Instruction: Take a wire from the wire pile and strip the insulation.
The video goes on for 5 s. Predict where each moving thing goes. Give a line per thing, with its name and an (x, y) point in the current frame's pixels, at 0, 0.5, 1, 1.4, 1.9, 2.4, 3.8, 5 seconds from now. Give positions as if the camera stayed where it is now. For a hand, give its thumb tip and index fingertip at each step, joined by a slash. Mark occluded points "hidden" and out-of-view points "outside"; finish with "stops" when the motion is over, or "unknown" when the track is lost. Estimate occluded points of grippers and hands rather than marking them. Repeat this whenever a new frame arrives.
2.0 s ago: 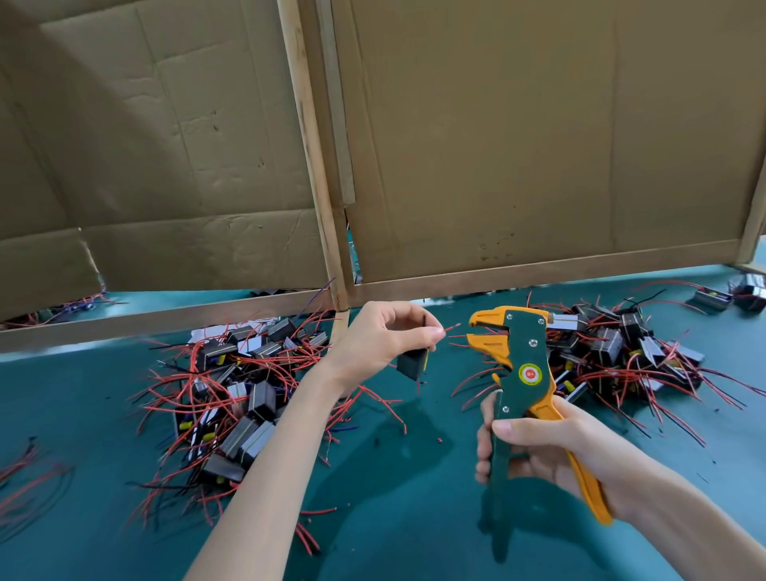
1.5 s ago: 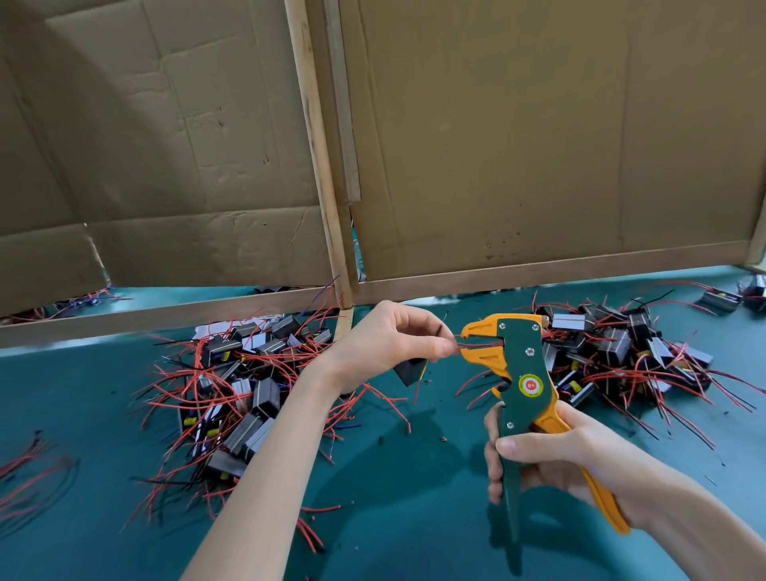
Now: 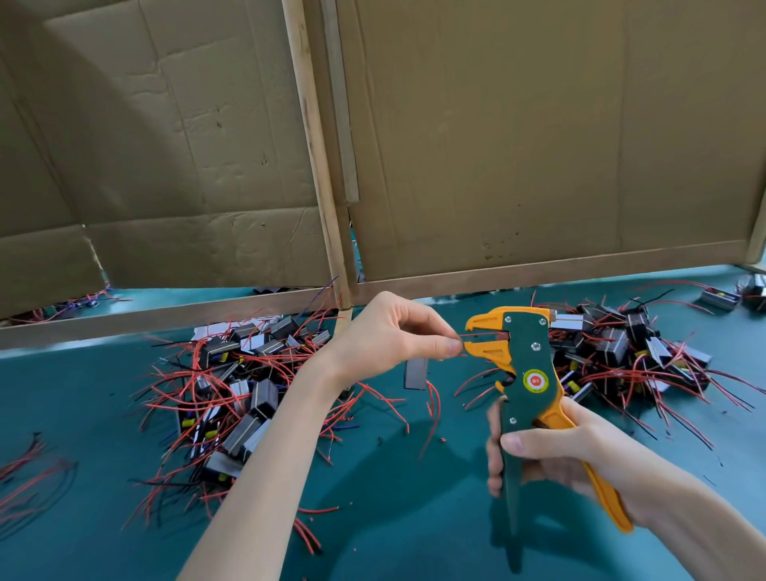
green and orange wire stripper: (533, 393) (528, 407) (526, 394) (533, 392) (539, 390) (546, 388) (548, 389) (533, 388)
small black module with wires: (415, 373) (402, 379) (400, 346) (575, 268) hidden hidden hidden hidden
small black module with wires: hidden (342, 389) (342, 389) (342, 389) (342, 389) (367, 385) (469, 351) (438, 369)
left hand: (457, 347)/(461, 346) (443, 360)/(445, 360) (421, 312)/(425, 318) (552, 256)/(554, 253) (339, 358)/(367, 355) (386, 376)/(376, 364) (450, 365)/(465, 327) (447, 322)/(448, 328)
right hand: (500, 456)/(492, 442) (484, 477)/(496, 464) (471, 433)/(470, 428) (494, 430)/(477, 423) (497, 417)/(490, 417) (502, 413)/(495, 412) (507, 412)/(498, 412) (494, 425)/(482, 417)

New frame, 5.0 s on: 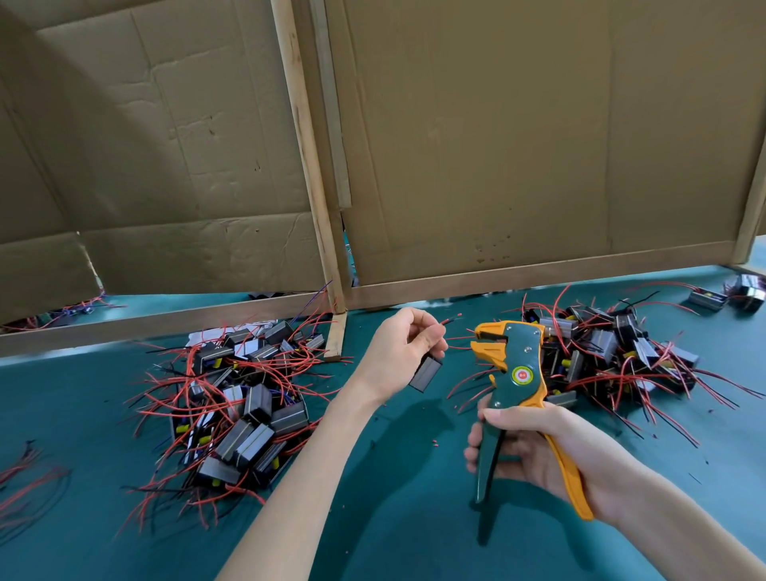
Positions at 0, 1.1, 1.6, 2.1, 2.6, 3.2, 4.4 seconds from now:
small black module with wires: (425, 373) (424, 383) (421, 377) (429, 361) (419, 369) (423, 377) (410, 380)
left hand: (438, 325)/(438, 331) (455, 374)/(437, 374) (430, 351)/(440, 353) (454, 320)/(461, 328) (457, 333)/(460, 341) (443, 337)/(457, 352) (452, 350)/(465, 333)
right hand: (483, 426)/(472, 419) (485, 422)/(477, 422) (487, 419)/(479, 422) (479, 430)/(470, 419) (474, 438)/(479, 434) (483, 417)/(478, 416) (475, 451)/(482, 446)

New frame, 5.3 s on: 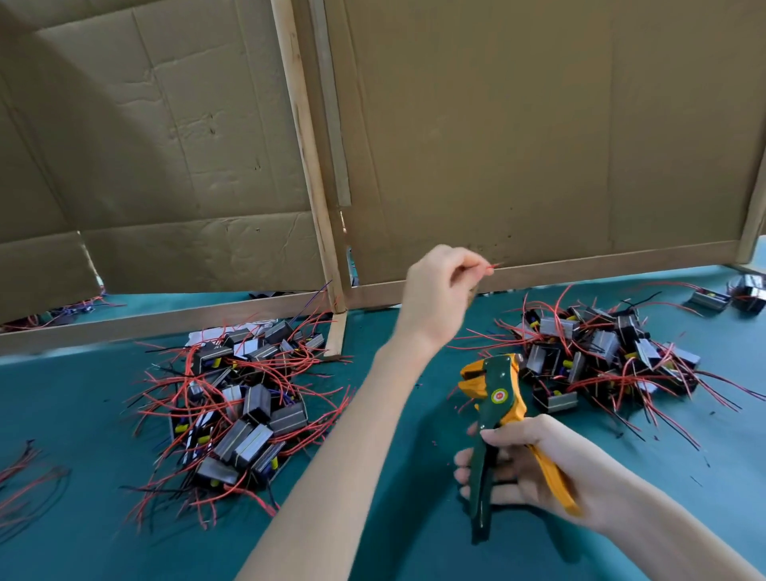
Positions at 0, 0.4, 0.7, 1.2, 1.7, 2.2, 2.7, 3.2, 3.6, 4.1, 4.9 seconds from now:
green and orange wire stripper: (500, 412) (508, 413) (509, 404) (511, 403) (515, 390) (508, 384) (521, 380) (521, 382) (528, 383) (544, 379) (519, 395)
small black module with wires: (467, 295) (573, 313) hidden hidden hidden hidden hidden hidden hidden hidden hidden
small black module with wires: (287, 417) (287, 417) (288, 421) (349, 352) (395, 338) (404, 352) (420, 364) (430, 370) (426, 374) (419, 354) (400, 330)
left hand: (475, 270)/(485, 273) (438, 338)/(461, 336) (298, 423)/(307, 399) (361, 339)/(363, 322) (398, 305)/(408, 317) (414, 298)/(431, 306) (451, 313)/(459, 317) (456, 316)/(461, 327) (455, 320)/(460, 330) (434, 307)/(447, 312) (449, 329)/(451, 331)
right hand: (483, 449)/(465, 440) (483, 442)/(475, 432) (489, 434)/(474, 422) (495, 429)/(475, 414) (495, 414)/(477, 407) (480, 431)/(465, 402) (484, 435)/(473, 392) (484, 442)/(472, 397) (488, 443)/(480, 422) (486, 422)/(478, 403) (473, 441)/(468, 431)

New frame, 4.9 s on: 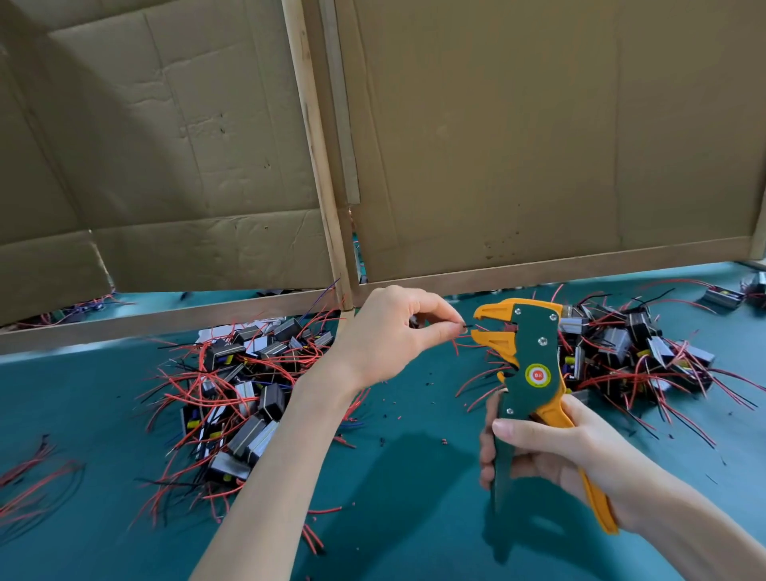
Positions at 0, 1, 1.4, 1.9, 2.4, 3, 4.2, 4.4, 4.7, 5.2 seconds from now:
small black module with wires: (418, 323) (399, 317) (548, 277) hidden hidden hidden hidden hidden hidden hidden
small black module with wires: hidden hidden (286, 329) (286, 329) (295, 323) (424, 367) (413, 374) (414, 376) (412, 378) (406, 379)
left hand: (461, 326)/(464, 327) (435, 321)/(435, 324) (548, 260)/(551, 252) (355, 314)/(360, 300) (300, 320)/(291, 320) (405, 354)/(418, 356) (443, 328)/(446, 326) (454, 332)/(457, 336) (460, 336)/(460, 342) (461, 344)/(461, 349)
right hand: (489, 437)/(482, 427) (482, 440)/(472, 423) (497, 437)/(480, 427) (494, 438)/(483, 429) (498, 438)/(488, 434) (503, 430)/(493, 425) (495, 433)/(483, 419) (493, 451)/(481, 426) (492, 458)/(482, 432) (488, 460)/(492, 447)

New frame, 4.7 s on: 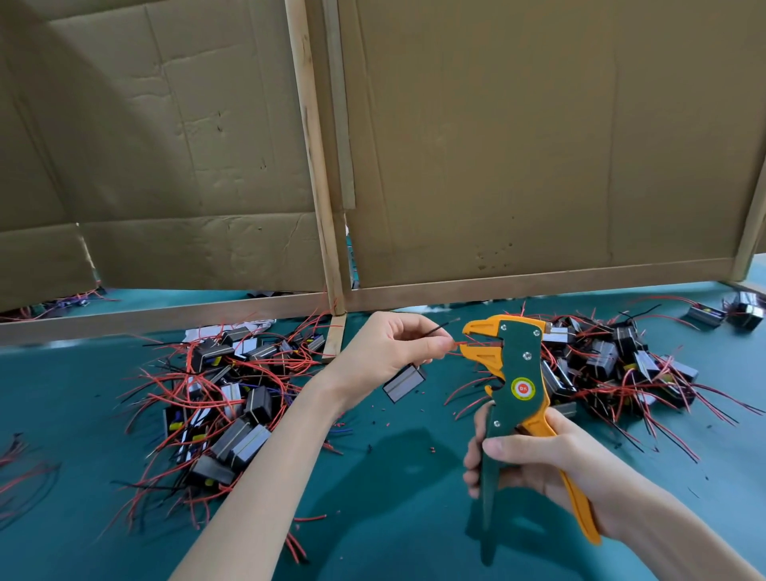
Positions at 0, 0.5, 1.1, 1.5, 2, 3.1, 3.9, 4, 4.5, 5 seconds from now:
small black module with wires: (403, 383) (397, 384) (402, 376) (402, 383) (393, 386) (442, 302) hidden hidden hidden hidden
left hand: (452, 343)/(452, 349) (452, 351)/(453, 356) (436, 345)/(449, 342) (443, 353)/(451, 345) (443, 359)/(453, 360) (468, 296)/(473, 293) (298, 350)/(306, 342) (301, 361)/(294, 356) (318, 312)/(307, 331) (320, 307)/(330, 297)
right hand: (480, 466)/(470, 440) (477, 468)/(480, 456) (473, 439)/(472, 431) (472, 460)/(468, 446) (478, 473)/(478, 458) (485, 443)/(474, 437) (484, 453)/(474, 447) (481, 464)/(472, 449) (485, 451)/(474, 449) (487, 450)/(476, 443)

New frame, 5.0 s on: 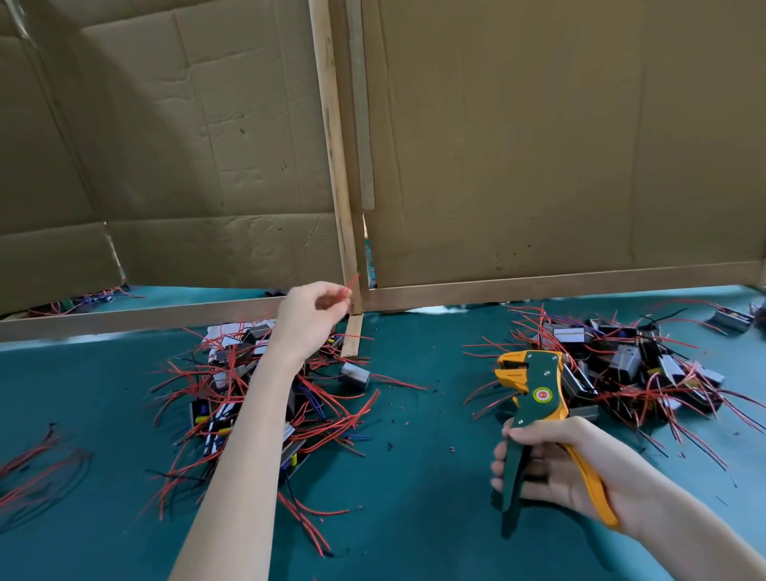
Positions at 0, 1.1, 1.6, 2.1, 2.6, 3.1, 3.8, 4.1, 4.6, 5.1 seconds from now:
green and orange wire stripper: (541, 407) (543, 407) (542, 405) (547, 398) (540, 405) (547, 409) (551, 393) (557, 390) (551, 393) (553, 395)
small black module with wires: (354, 375) (383, 372) (401, 366) (408, 389) (403, 390) (407, 394) (426, 404) (432, 397) (442, 383) (441, 389)
left hand: (342, 306)/(351, 297) (358, 372)/(399, 366) (420, 329)/(429, 314) (474, 341)/(479, 338) (474, 348)/(473, 352) (472, 351)/(469, 351) (447, 379)/(458, 352) (441, 357)/(454, 365) (476, 331)/(478, 336) (490, 334)/(490, 342)
right hand: (510, 451)/(497, 444) (511, 445)/(497, 439) (505, 457)/(495, 442) (511, 450)/(495, 433) (505, 459)/(493, 446) (494, 459)/(507, 463) (512, 438)/(497, 426) (513, 425)/(502, 416) (515, 437)/(499, 425) (516, 443)/(500, 429)

